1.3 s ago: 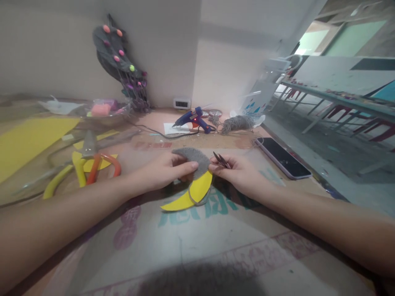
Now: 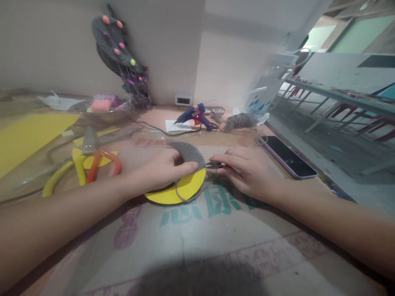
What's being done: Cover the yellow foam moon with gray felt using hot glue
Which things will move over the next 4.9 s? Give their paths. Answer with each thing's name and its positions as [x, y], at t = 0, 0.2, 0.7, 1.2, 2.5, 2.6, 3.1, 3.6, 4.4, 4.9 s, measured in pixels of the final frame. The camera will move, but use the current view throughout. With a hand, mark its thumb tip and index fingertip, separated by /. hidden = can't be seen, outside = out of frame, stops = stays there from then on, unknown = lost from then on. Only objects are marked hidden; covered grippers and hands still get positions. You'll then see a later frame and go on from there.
left hand: [199, 164]/[181, 173] [199, 164]/[181, 174] [200, 165]/[186, 173] [200, 166]/[190, 172] [200, 166]/[187, 177] [200, 166]/[191, 174] [199, 168]/[187, 178] [198, 169]/[190, 176] [203, 165]/[183, 174] [201, 165]/[190, 174]

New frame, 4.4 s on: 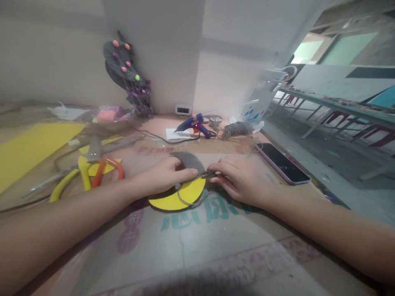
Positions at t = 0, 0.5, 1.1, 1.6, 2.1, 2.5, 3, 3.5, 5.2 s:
yellow foam moon partly covered in gray: [191, 183] [191, 182] [191, 181] [187, 175] [191, 168] [191, 163] [192, 163] [190, 160] [190, 167]
small dark thread snips: [210, 174] [210, 174] [214, 168] [186, 133] hidden hidden hidden hidden hidden
gray yarn strand: [183, 202] [183, 202] [183, 202] [182, 195] [190, 180] [193, 175] [190, 181] [185, 179] [181, 183]
left hand: [201, 172]/[183, 181] [200, 172]/[189, 180] [199, 170]/[189, 180] [194, 161]/[187, 173] [189, 154]/[188, 143] [189, 149]/[187, 143] [185, 147]/[186, 154] [187, 147]/[184, 159] [189, 154]/[191, 161]
right hand: [212, 179]/[210, 172] [212, 177]/[210, 172] [217, 172]/[212, 164] [202, 143]/[196, 134] [195, 159]/[190, 151] [198, 156]/[194, 149] [194, 161]/[202, 172] [194, 164]/[200, 175] [194, 131]/[197, 127]

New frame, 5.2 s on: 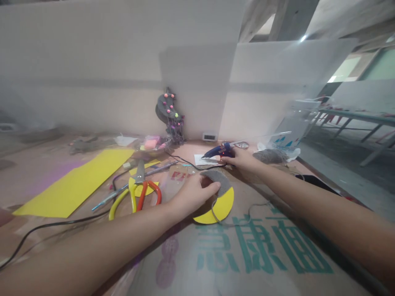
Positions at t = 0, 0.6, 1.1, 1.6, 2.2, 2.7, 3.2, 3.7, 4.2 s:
yellow foam moon partly covered in gray: [221, 197] [218, 192] [214, 192] stops
blue hot glue gun: [220, 150] [229, 145] [269, 176] [257, 193] [255, 197] stops
gray yarn strand: [220, 222] [220, 222] [215, 214] stops
left hand: [221, 184]/[221, 191] [218, 176]/[213, 186] [213, 175]/[210, 186] [214, 173]/[212, 182] [213, 173]/[211, 179] [213, 174]/[212, 179] [214, 175]/[213, 181] [214, 175]/[212, 186] [212, 175]/[211, 186]
right hand: [221, 159]/[224, 154] [224, 153]/[225, 154] [259, 182]/[255, 188] [246, 202]/[249, 203] [244, 205]/[252, 203] [243, 206]/[251, 205] [244, 206]/[254, 205] [244, 204]/[251, 203] [244, 203]/[247, 203]

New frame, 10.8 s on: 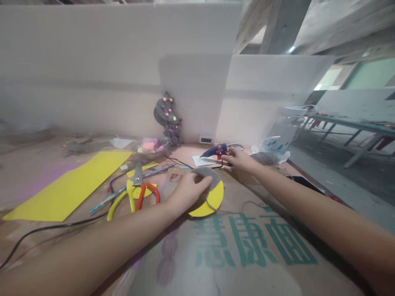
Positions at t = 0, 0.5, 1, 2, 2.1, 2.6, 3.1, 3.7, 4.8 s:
yellow foam moon partly covered in gray: [212, 192] [209, 186] [211, 194] [218, 204] stops
gray yarn strand: [214, 210] [215, 202] [222, 174] [233, 191] [233, 192] [238, 191] [234, 197] stops
left hand: [212, 178]/[209, 188] [208, 172]/[210, 176] [212, 181]/[214, 185] [219, 191]/[221, 193] [220, 192]/[221, 194] [221, 193]/[221, 194] [227, 197]/[218, 203] [227, 202]/[221, 206] [224, 195]/[219, 203]
right hand: [222, 157]/[224, 156] [226, 211]/[219, 206] [222, 172]/[221, 177] [237, 189]/[237, 193] [238, 189]/[237, 193] [246, 179]/[239, 176] [234, 196]/[236, 203] stops

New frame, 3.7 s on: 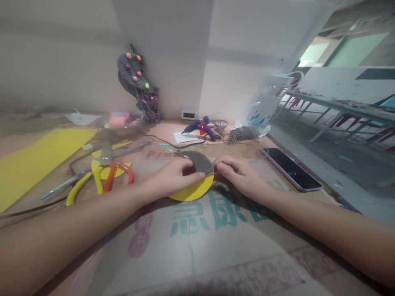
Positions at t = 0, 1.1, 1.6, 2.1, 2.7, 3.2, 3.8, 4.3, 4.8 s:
yellow foam moon partly covered in gray: [199, 177] [198, 177] [198, 177] [198, 177] [197, 171] [199, 179] [196, 173] [194, 168] [199, 174]
left hand: [206, 174]/[200, 178] [203, 168]/[199, 177] [202, 168]/[199, 176] [202, 167]/[199, 176] [200, 160]/[190, 172] [205, 168]/[200, 177] [199, 159]/[189, 172] [195, 155]/[186, 167] [202, 163]/[192, 176]
right hand: [214, 168]/[213, 174] [215, 169]/[215, 175] [216, 167]/[217, 173] [234, 146]/[228, 144] [219, 169]/[216, 174] [210, 174]/[210, 179] [236, 145]/[230, 162] [232, 142]/[234, 147] [217, 165]/[210, 151]

